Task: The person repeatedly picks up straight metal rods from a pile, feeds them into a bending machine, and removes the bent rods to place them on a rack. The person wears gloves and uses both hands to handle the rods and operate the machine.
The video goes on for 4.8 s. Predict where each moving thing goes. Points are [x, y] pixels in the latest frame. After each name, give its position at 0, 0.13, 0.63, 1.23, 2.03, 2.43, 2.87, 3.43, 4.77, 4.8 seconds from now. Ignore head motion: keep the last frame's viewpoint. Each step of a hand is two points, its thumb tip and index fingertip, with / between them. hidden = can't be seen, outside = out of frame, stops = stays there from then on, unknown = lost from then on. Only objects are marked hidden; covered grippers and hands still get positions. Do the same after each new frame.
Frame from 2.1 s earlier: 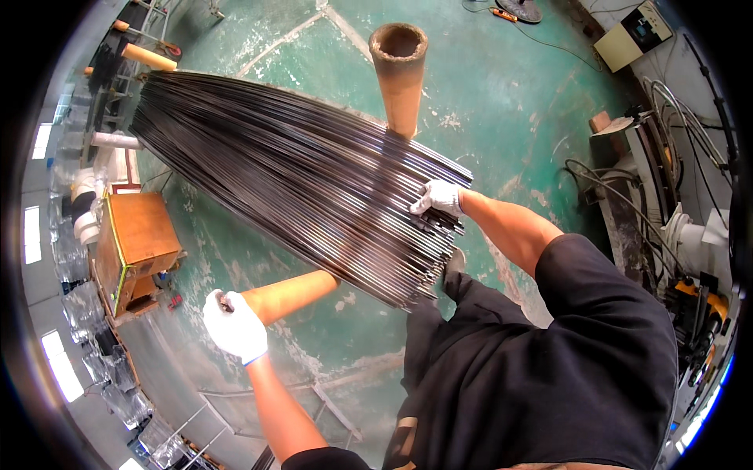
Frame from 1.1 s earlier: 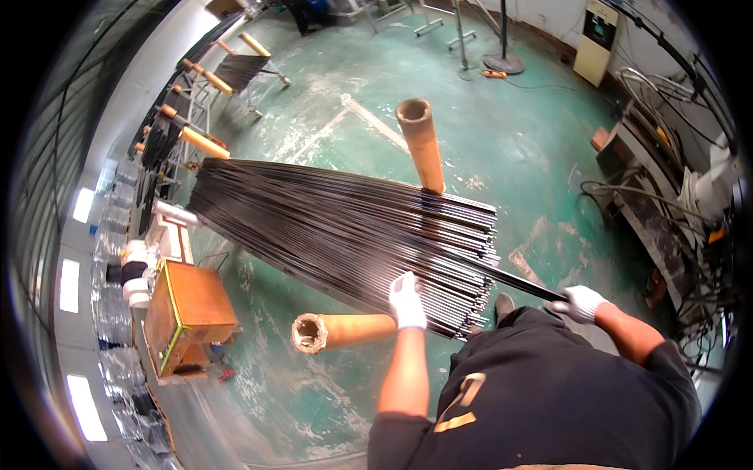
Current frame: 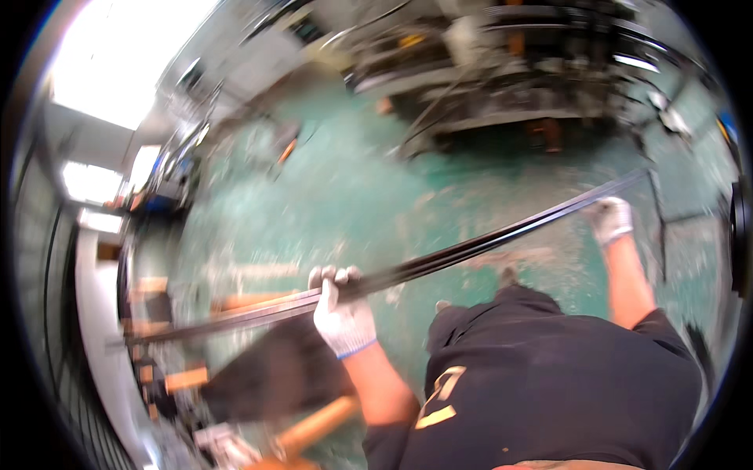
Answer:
bundle of dark metal rods: [406, 273] [451, 222] [532, 99] [572, 32] [590, 31] [594, 40] [583, 2] outside outside outside
left hand: [326, 281]/[317, 270] [389, 224]/[385, 211] [346, 83]/[353, 77] [416, 22]/[426, 27] [406, 26]/[412, 25] [424, 19]/[433, 19] [422, 22]/[433, 24] [384, 43]/[407, 40] [267, 91]/[285, 91] [267, 92]/[284, 93]
right hand: [603, 197]/[601, 193] [564, 186]/[558, 174] [641, 85]/[636, 88] [615, 27]/[610, 24] [607, 25]/[603, 29] [624, 49]/[619, 54] [621, 79]/[612, 84] [583, 104]/[579, 111] [535, 132]/[535, 138] [534, 132]/[535, 137]

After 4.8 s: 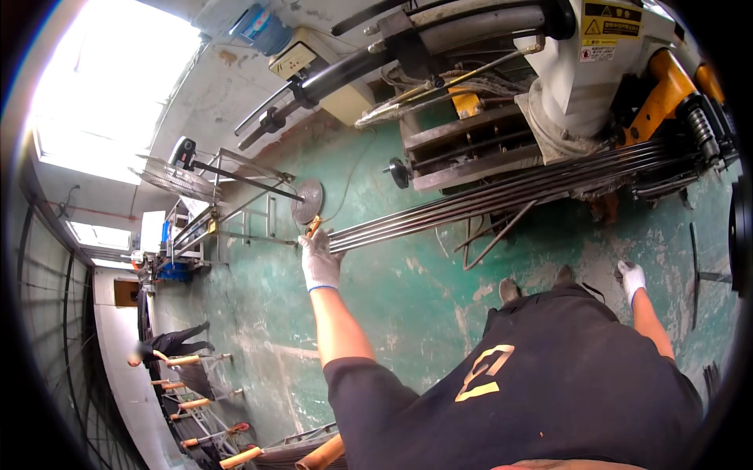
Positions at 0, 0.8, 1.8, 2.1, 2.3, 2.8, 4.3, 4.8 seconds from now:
bundle of dark metal rods: [647, 155] [690, 159] [704, 134] [704, 134] [704, 134] [704, 134] [703, 143] [702, 145]
left hand: [300, 236]/[323, 226] [304, 226]/[332, 216] [548, 221]/[545, 221] [533, 227]/[534, 227] [542, 246]/[541, 248] [552, 237]/[551, 238] unknown
right hand: [621, 261]/[619, 265] [617, 269]/[621, 279] [657, 219]/[657, 225] [654, 281]/[653, 291] [652, 308]/[651, 319] [662, 266]/[661, 272] [714, 123]/[712, 116] [715, 126]/[710, 117]

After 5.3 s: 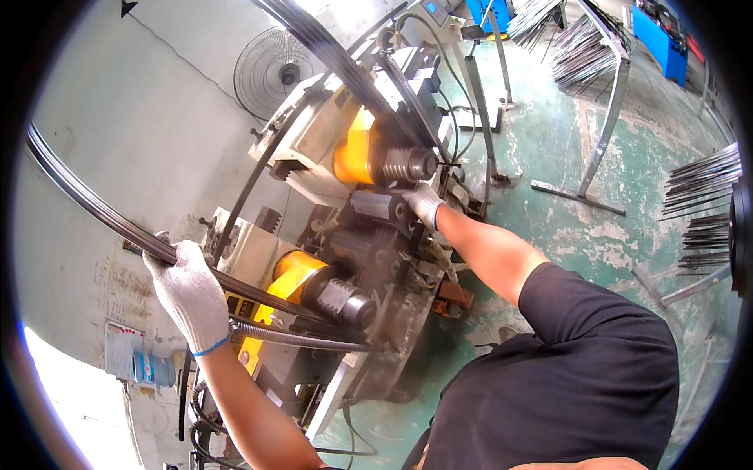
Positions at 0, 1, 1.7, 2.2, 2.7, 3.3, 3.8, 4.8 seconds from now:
bundle of dark metal rods: [404, 239] [397, 234] [395, 238] [395, 240] [529, 265] hidden hidden hidden
left hand: [180, 244]/[168, 237] [166, 256]/[163, 248] [166, 277]/[169, 271] [164, 284]/[172, 278] [390, 320]/[381, 299] [585, 354]/[586, 349] [662, 307]/[666, 303] [677, 349]/[670, 346]
right hand: [397, 194]/[389, 189] [402, 196]/[401, 190] [399, 206]/[397, 207] [397, 205]/[396, 209] [538, 228]/[534, 231] unknown

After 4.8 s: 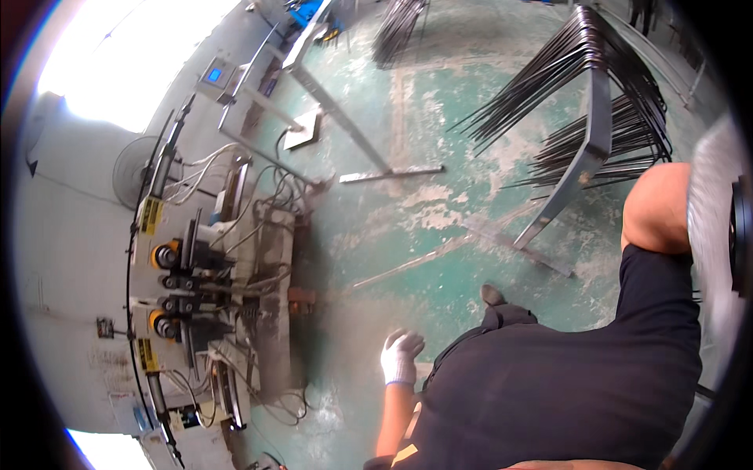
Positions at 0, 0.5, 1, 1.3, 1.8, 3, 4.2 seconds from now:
left hand: [402, 339]/[401, 333] [382, 414]/[382, 409] [391, 417]/[390, 412] [393, 408]/[392, 403] [388, 428]/[388, 423] outside outside
right hand: [591, 47]/[579, 23] [512, 129]/[505, 105] [291, 178]/[281, 165] [241, 299]/[233, 292] [447, 343]/[446, 335] [321, 428]/[319, 425] outside

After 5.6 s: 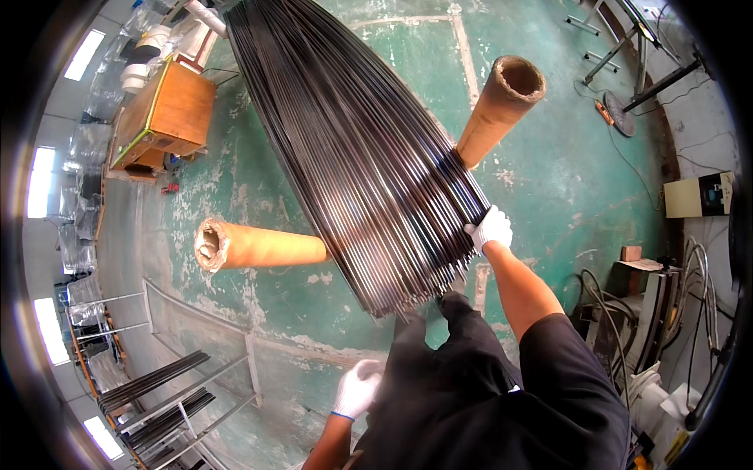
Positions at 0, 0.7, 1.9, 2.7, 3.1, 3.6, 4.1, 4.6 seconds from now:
bundle of dark metal rods: [406, 117] [407, 120] [414, 195] [525, 371] [580, 398] [584, 428] [584, 445] [583, 443]
left hand: [377, 375]/[376, 366] [395, 333]/[395, 323] [430, 197]/[447, 214] [604, 461]/[607, 456] [645, 465]/[650, 460] [672, 412]/[665, 416] [667, 418]/[662, 423] [665, 416]/[658, 420]
right hand: [472, 227]/[493, 214] [467, 234]/[474, 228] [499, 433]/[515, 434] outside outside outside outside outside

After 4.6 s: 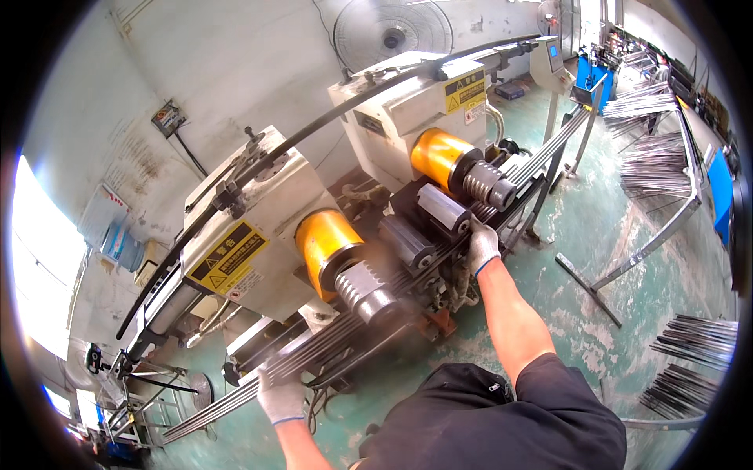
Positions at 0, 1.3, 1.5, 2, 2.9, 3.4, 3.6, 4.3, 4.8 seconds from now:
bundle of dark metal rods: [438, 258] [466, 253] [450, 270] [450, 251] [445, 261] [428, 248] stops
left hand: [257, 369]/[273, 357] [272, 366]/[282, 356] [270, 385]/[289, 368] [191, 453]/[202, 443] [169, 428]/[183, 423] [287, 443]/[302, 434] [345, 437]/[346, 427] [374, 425]/[378, 425] [446, 450]/[449, 452]
right hand: [473, 212]/[462, 218] [480, 226]/[476, 223] [497, 243]/[498, 236] [497, 343]/[493, 351] [467, 379]/[470, 382] [487, 353]/[495, 359] [484, 334]/[494, 337] [477, 364]/[483, 358] [505, 374]/[508, 370]

